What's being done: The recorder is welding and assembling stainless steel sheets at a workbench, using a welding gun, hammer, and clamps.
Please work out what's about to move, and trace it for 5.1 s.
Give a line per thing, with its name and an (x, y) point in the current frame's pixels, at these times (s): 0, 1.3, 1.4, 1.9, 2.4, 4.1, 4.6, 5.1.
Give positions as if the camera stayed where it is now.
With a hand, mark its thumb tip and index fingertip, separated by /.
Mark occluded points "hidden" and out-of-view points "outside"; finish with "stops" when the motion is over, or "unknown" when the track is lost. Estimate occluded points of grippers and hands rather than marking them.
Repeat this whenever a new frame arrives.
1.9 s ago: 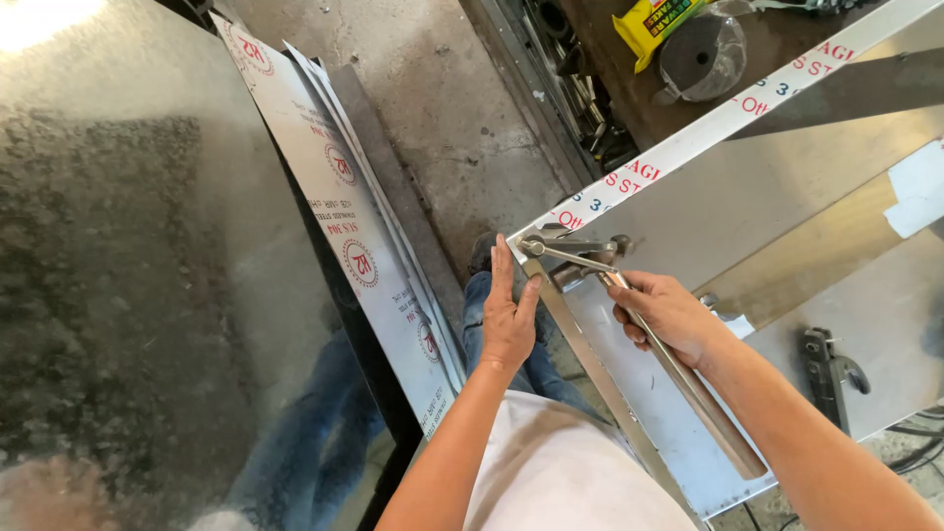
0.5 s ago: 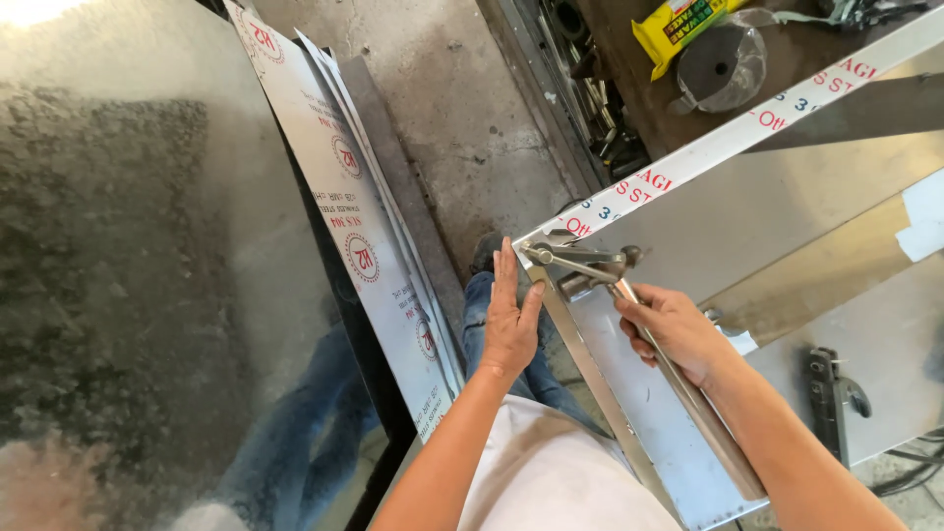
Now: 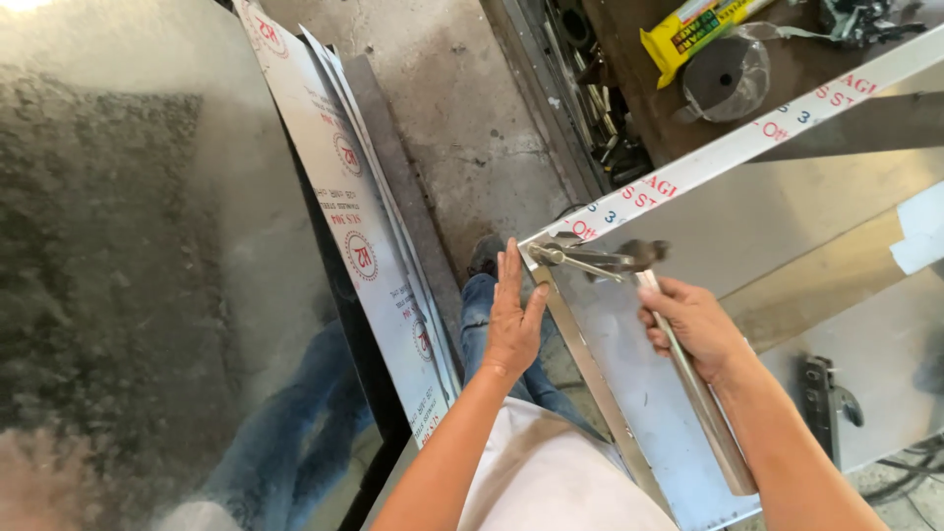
steel-handled ball-peen hammer: (686, 366) (662, 386) (667, 388) (691, 371) (690, 305) (675, 306) stops
black welding electrode holder: (823, 409) (823, 409) (823, 409) (823, 409) (823, 409) hidden hidden outside
right hand: (636, 295)/(630, 299) (619, 315)/(619, 326) (622, 312)/(617, 321) (660, 296)/(657, 306) (691, 261)/(691, 261) unknown

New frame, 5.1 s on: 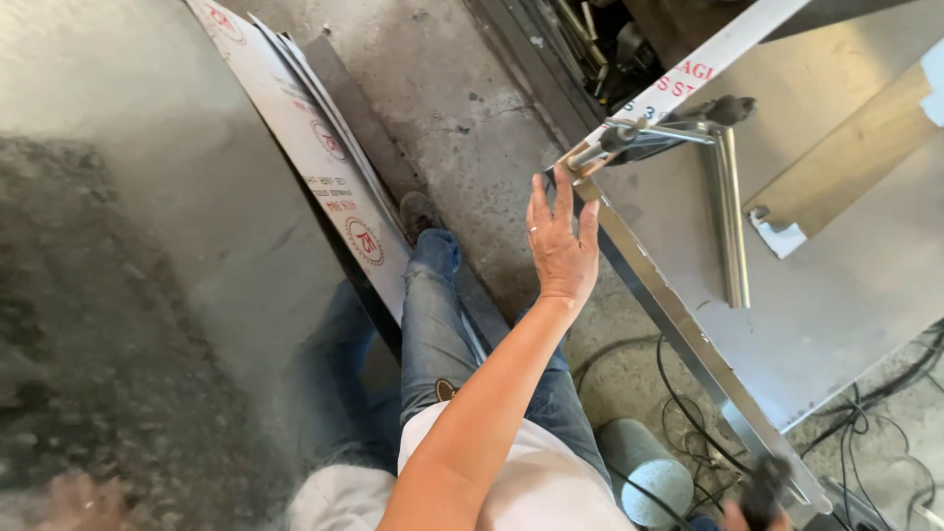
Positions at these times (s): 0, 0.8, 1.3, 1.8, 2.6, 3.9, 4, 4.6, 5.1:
black welding electrode holder: (763, 499) (560, 239) (556, 222) (556, 215) (556, 213) (556, 219) (555, 219) (567, 232) (568, 231)
left hand: (593, 209)/(559, 169) (536, 246)/(579, 234) (539, 239)/(575, 236) (539, 236)/(576, 236) (539, 234)/(577, 237) (536, 239)/(573, 240) (536, 239)/(573, 240) (547, 248)/(588, 243) (546, 246)/(588, 246)
right hand: (726, 495)/(747, 489) (569, 264)/(583, 225) (561, 253)/(584, 219) (558, 243)/(583, 216) (559, 242)/(584, 216) (558, 249)/(583, 218) (559, 250)/(583, 219) (568, 262)/(597, 230) (569, 262)/(597, 232)

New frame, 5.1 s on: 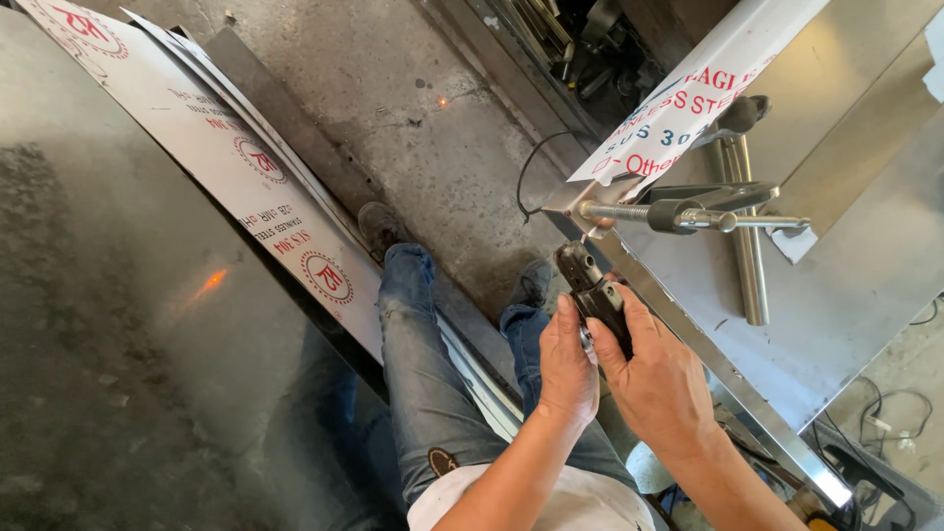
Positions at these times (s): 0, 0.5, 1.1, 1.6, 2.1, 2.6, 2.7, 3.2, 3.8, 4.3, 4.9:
black welding electrode holder: (594, 298) (595, 303) (562, 319) (520, 299) (563, 305) (557, 312) (559, 308) (548, 286) (529, 309) (538, 318) (537, 304)
left hand: (558, 299)/(603, 287) (558, 306)/(605, 301) (480, 307)/(524, 333) (448, 282)/(505, 315) (513, 290)/(568, 296) (510, 293)/(551, 300) (513, 288)/(548, 298) (513, 272)/(549, 285) (544, 214)/(576, 223) (552, 231)/(532, 206) (510, 308)/(540, 290)
right hand: (595, 326)/(619, 282) (596, 330)/(619, 284) (646, 330)/(644, 297) (735, 271)/(738, 246) (596, 362)/(609, 295) (577, 362)/(590, 298) (577, 356)/(587, 297) (553, 329)/(568, 271) (542, 354)/(552, 291) (547, 368)/(563, 310) (591, 332)/(595, 300)

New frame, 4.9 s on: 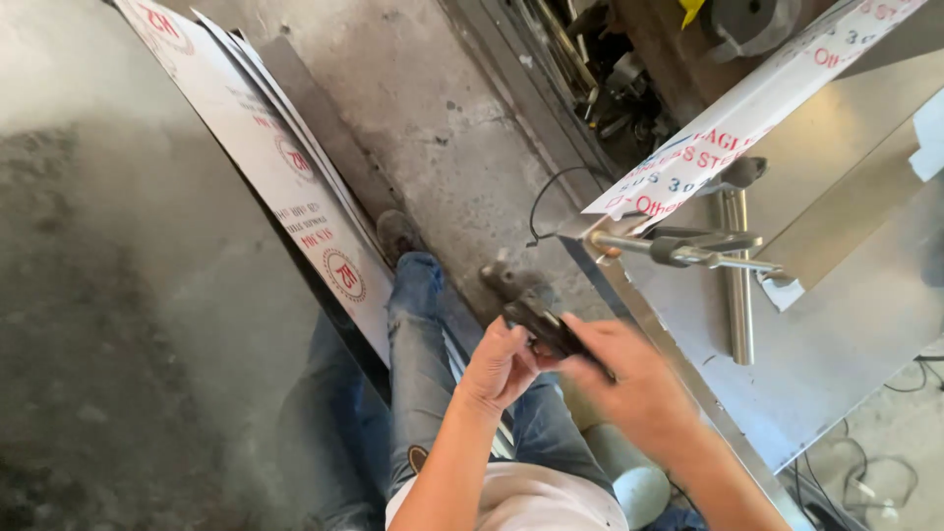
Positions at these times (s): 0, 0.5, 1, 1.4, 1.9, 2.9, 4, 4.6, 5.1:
steel-handled ball-peen hammer: (739, 263) (760, 271) (865, 91) (667, 89) (683, 85) (671, 114) (680, 101) stops
black welding electrode holder: (543, 323) (485, 318) (504, 308) (528, 291) (532, 296) (536, 290) (516, 304) (535, 299) (537, 295)
left hand: (518, 324)/(546, 312) (461, 309)/(494, 309) (556, 296)/(535, 295) (612, 293)/(593, 280) (614, 291)/(605, 282) (617, 285)/(605, 278) (538, 315)/(535, 342) (558, 310)/(539, 332) (559, 308)/(533, 329)
right hand: (588, 353)/(595, 325) (738, 243)/(755, 245) (749, 122)/(721, 51) (576, 177)/(533, 166) (585, 174)/(544, 164) (585, 182)/(542, 171) (605, 170)/(556, 163) (621, 150)/(555, 158) (619, 153)/(554, 161)

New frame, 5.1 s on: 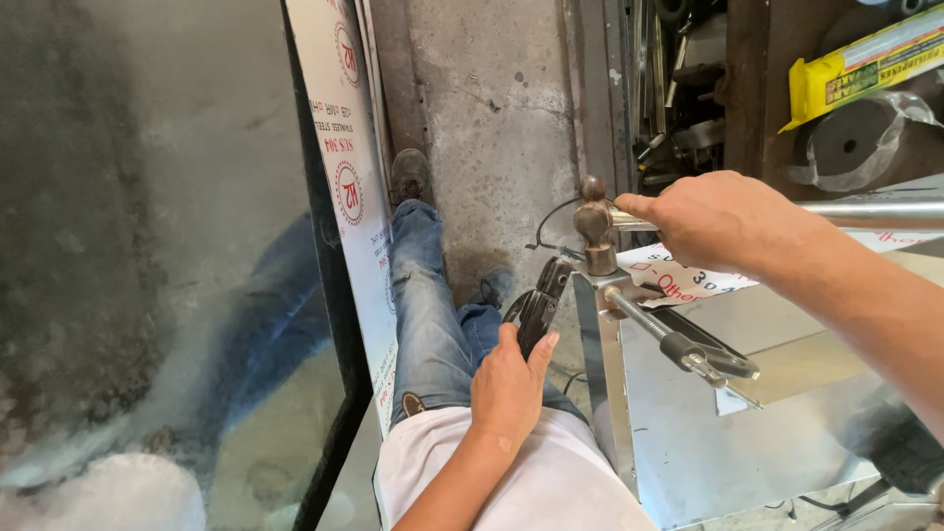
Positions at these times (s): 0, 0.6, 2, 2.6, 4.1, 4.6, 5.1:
steel-handled ball-peen hammer: (760, 217) (761, 217) (748, 220) (736, 211) (724, 204) (850, 251) (758, 403)
black welding electrode holder: (537, 313) (538, 313) (489, 303) (485, 302) (479, 303) (466, 321) (606, 423)
left hand: (552, 335)/(518, 340) (555, 338)/(518, 340) (507, 324)/(490, 332) (503, 324)/(488, 332) (498, 319)/(485, 331) (493, 341)/(489, 351) (617, 456)/(592, 445)
right hand: (679, 229)/(616, 203) (678, 228)/(616, 204) (651, 237)/(599, 204) (641, 228)/(588, 205) (640, 232)/(581, 212) (764, 255)/(774, 210) (751, 368)/(757, 371)

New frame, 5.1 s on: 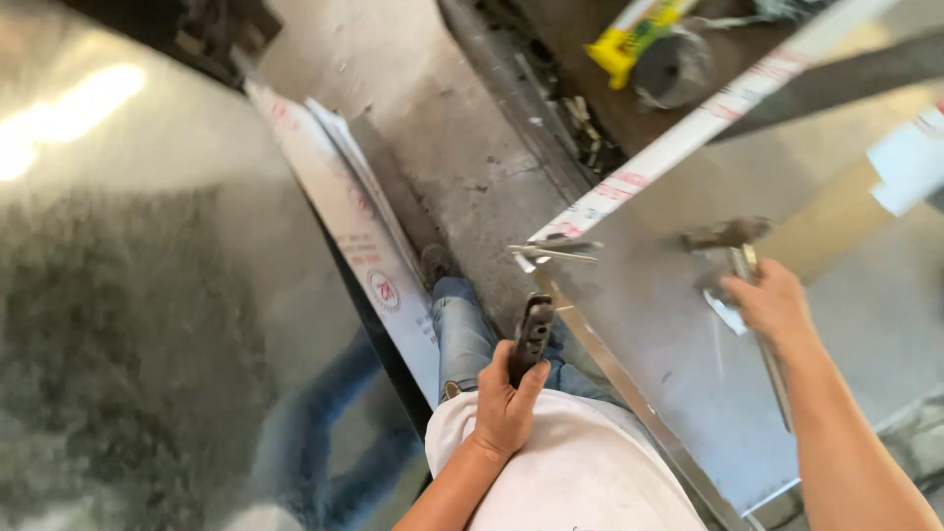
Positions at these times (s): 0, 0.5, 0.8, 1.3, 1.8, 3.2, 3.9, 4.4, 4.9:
steel-handled ball-peen hammer: (758, 313) (731, 326) stops
black welding electrode holder: (528, 342) (689, 349) (750, 452) outside outside (473, 391) (482, 389) (489, 361) (484, 359)
folded stainless steel panel: (789, 265) (789, 265) (789, 265) (817, 212) (849, 238) (845, 276) (817, 201) (827, 196) (841, 234)
left hand: (542, 362)/(530, 366) (680, 377)/(668, 370) (722, 473)/(729, 445) (653, 453)/(665, 437) (650, 449)/(652, 431) (647, 454)/(666, 430) (664, 298)/(710, 342) (673, 299)/(712, 341) (649, 292)/(713, 345)
right hand: (727, 283)/(743, 285) (734, 396)/(741, 369) (730, 458)/(727, 439) outside outside (486, 378)/(488, 378) (493, 367)/(495, 371) (500, 344)/(499, 347) (493, 340)/(481, 360)

